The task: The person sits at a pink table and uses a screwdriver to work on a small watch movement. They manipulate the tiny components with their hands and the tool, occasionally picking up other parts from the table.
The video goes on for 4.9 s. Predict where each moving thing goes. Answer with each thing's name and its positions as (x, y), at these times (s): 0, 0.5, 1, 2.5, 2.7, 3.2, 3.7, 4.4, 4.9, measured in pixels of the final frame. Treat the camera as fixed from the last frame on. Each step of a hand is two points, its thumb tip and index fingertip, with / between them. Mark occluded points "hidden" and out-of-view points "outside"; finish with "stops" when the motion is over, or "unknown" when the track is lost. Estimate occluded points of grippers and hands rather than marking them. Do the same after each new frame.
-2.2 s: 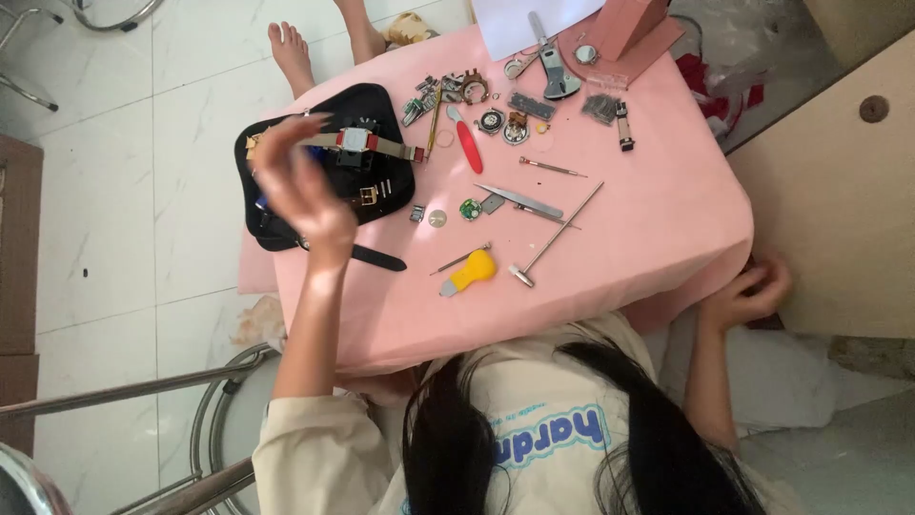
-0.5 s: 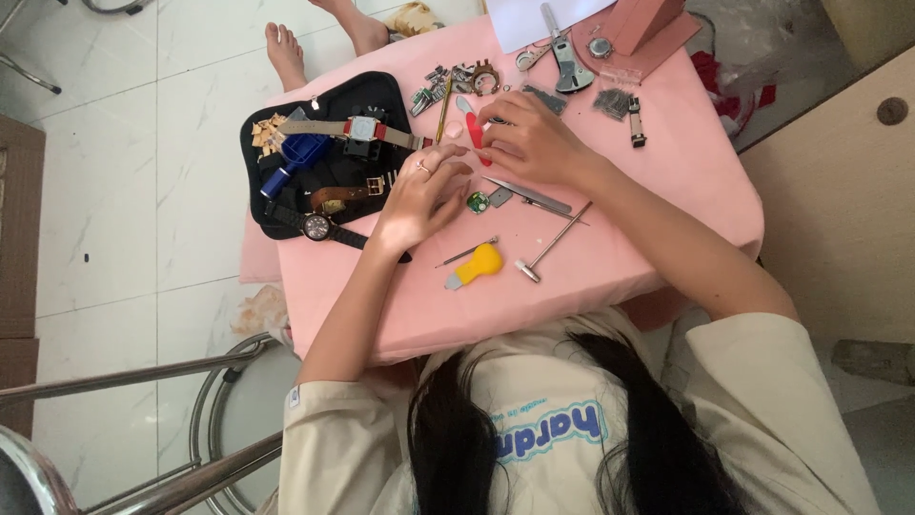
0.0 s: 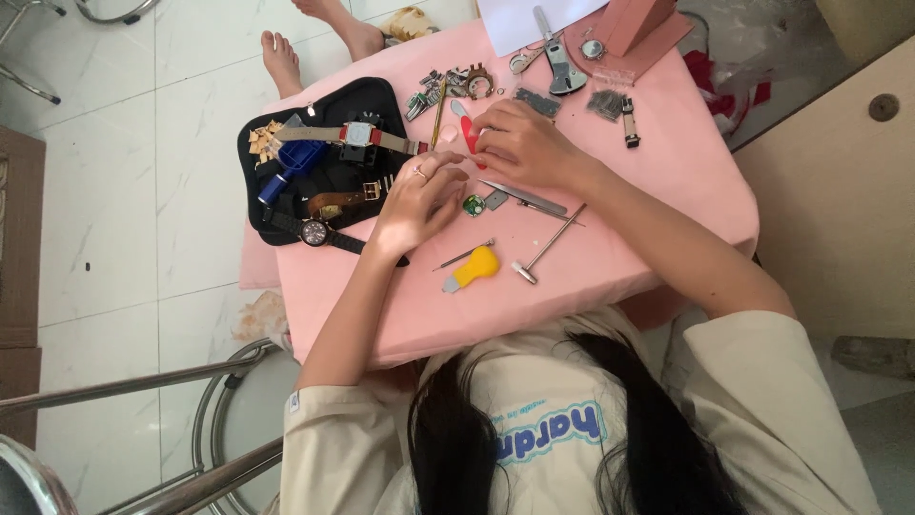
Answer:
right hand: (475, 156)/(483, 151) (474, 154)/(483, 151) (472, 155)/(481, 152) (483, 141)/(481, 135) (485, 137)/(497, 136) (517, 89)/(535, 96) (518, 196)/(518, 185) (508, 202)/(505, 189) (569, 162)/(566, 145)

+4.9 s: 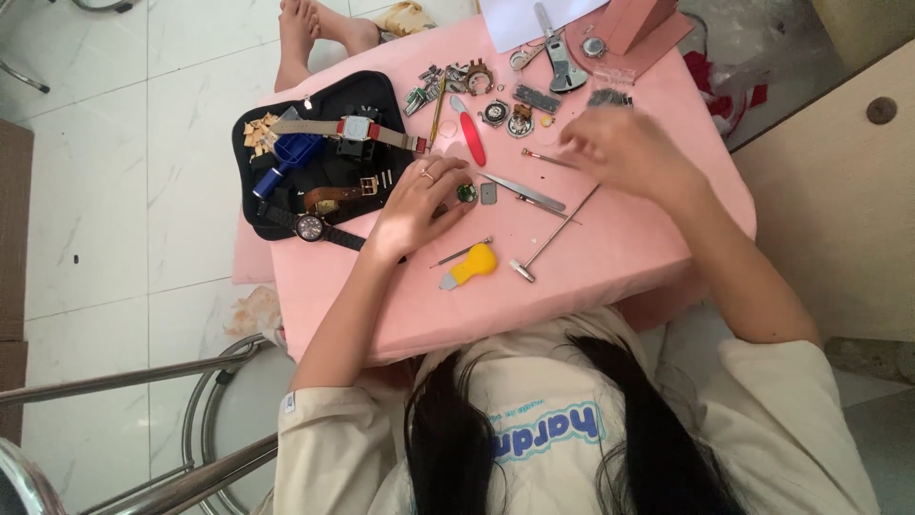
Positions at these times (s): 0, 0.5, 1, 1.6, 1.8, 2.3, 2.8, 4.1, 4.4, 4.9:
small dark metal screwdriver: (463, 252) (463, 252) (463, 252) (463, 252) (463, 250) (474, 227) (489, 231) (485, 125) (481, 145) (473, 145)
left hand: (466, 209)/(467, 181) (395, 158)/(390, 137) (244, 125)/(242, 113) (339, 139)/(339, 135) (470, 188)/(468, 191) (492, 228)/(468, 185) (493, 239)/(468, 193) (493, 241)/(455, 186) (495, 242)/(464, 189) (496, 239)/(470, 194)
right hand: (571, 159)/(569, 142) (538, 187)/(538, 184) (499, 213)/(493, 208) (493, 250)/(487, 232) (481, 250)/(482, 235) (510, 244)/(508, 227) (517, 233)/(507, 224) (485, 123)/(469, 115) (474, 155)/(462, 124) (460, 155)/(464, 152)

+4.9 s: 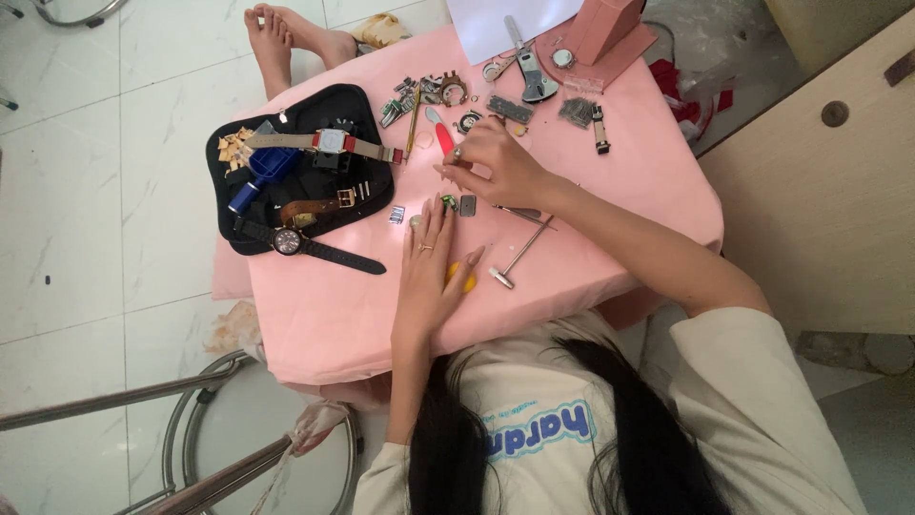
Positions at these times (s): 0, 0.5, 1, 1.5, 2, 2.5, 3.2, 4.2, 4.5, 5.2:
small dark metal screwdriver: (456, 160) (453, 173) (451, 172) (448, 174) (453, 176) (448, 179) (453, 174) (457, 175) (459, 176) (465, 177)
right hand: (443, 170)/(447, 168) (443, 186)/(451, 179) (440, 186)/(462, 177) (443, 187)/(465, 179) (443, 193)/(459, 182) (437, 193)/(456, 183) (444, 194)/(462, 185) (437, 187)/(464, 179) (443, 188)/(464, 180) (447, 193)/(459, 181)

